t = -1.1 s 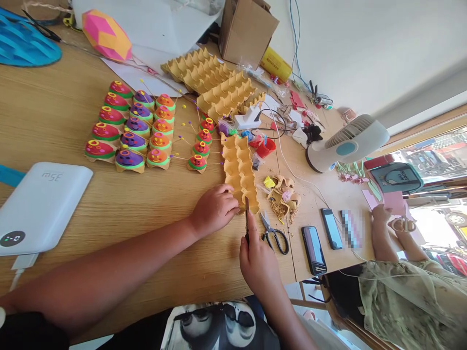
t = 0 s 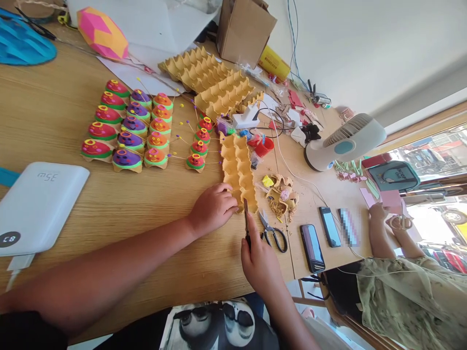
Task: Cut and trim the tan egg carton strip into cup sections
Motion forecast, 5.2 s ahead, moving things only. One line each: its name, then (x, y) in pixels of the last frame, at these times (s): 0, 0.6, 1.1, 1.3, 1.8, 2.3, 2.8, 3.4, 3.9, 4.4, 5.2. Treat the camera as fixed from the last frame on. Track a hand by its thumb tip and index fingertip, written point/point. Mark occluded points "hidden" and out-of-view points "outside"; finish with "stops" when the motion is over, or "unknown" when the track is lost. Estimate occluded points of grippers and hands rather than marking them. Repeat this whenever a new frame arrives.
red and black utility knife: (247, 221) (248, 227) (248, 225) (247, 221) (246, 219) (245, 220) (269, 181) (267, 182) (270, 184) (267, 187) (266, 190)
tan two-row egg carton strip: (238, 171) (239, 173) (238, 171) (239, 172) (238, 173) (241, 175) (241, 177) stops
right hand: (246, 242)/(250, 215) (247, 244)/(250, 217) (247, 243)/(250, 217) (246, 241)/(249, 214) (244, 235)/(248, 210) (244, 235)/(249, 209) (263, 194)/(274, 169) (263, 193)/(271, 172) (268, 191)/(277, 170) (268, 192)/(273, 171) (266, 192)/(271, 172)

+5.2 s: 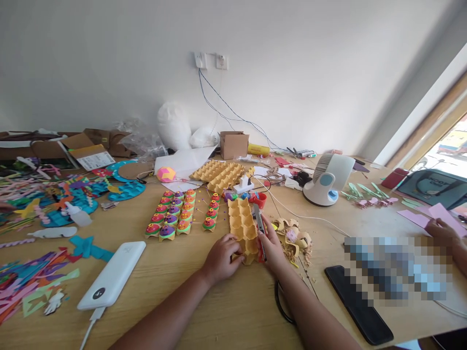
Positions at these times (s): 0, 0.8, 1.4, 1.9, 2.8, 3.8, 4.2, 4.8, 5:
red and black utility knife: (260, 230) (257, 246) (253, 245) (252, 243) (250, 260) (254, 257) (253, 256) (253, 251) (256, 243)
tan two-row egg carton strip: (243, 227) (240, 226) (237, 223) (236, 220) stops
left hand: (243, 257)/(241, 257) (243, 255)/(243, 254) (243, 252)/(243, 251) (242, 247)/(243, 246) (242, 246)/(241, 248) stops
right hand: (258, 231)/(260, 215) (257, 258)/(254, 231) (254, 259)/(250, 234) (254, 253)/(249, 230) (251, 271)/(249, 248) (254, 264)/(248, 245) (255, 264)/(247, 244) (254, 258)/(247, 240) (254, 246)/(251, 228)

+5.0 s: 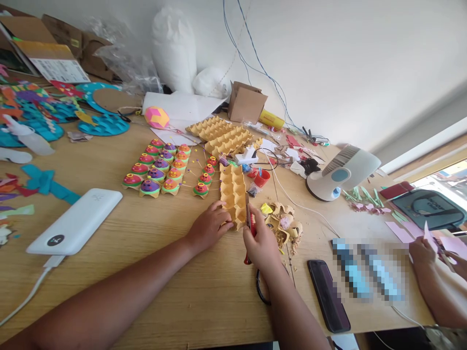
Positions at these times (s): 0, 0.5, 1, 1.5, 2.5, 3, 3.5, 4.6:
red and black utility knife: (250, 224) (254, 222) (258, 220) (259, 221) (265, 210) (249, 236) (242, 249) (239, 249)
left hand: (233, 223)/(230, 225) (231, 223)/(229, 226) (227, 228)/(228, 231) (227, 231)/(229, 233) (232, 231)/(229, 234) stops

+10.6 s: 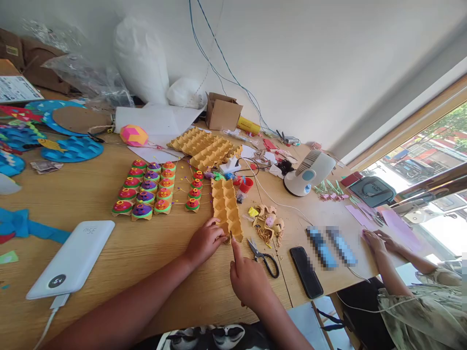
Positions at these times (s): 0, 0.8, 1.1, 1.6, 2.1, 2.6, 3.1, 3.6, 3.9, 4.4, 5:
red and black utility knife: (233, 250) (232, 240) (232, 239) (232, 240) (233, 244) (233, 245) (232, 245) (232, 243) (233, 250) (234, 250) (233, 245)

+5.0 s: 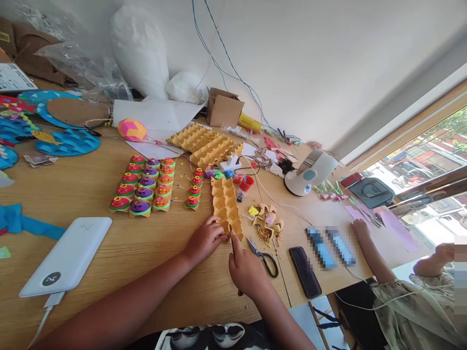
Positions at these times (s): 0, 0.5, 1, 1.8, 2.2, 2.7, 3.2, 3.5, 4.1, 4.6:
right hand: (233, 255)/(233, 234) (233, 254)/(233, 234) (232, 254)/(233, 234) (234, 258)/(234, 235) (243, 262)/(241, 239) (238, 268)/(237, 244) (233, 259)/(235, 235) (234, 257)/(235, 236) (233, 251)/(233, 235) (234, 248)/(232, 233)

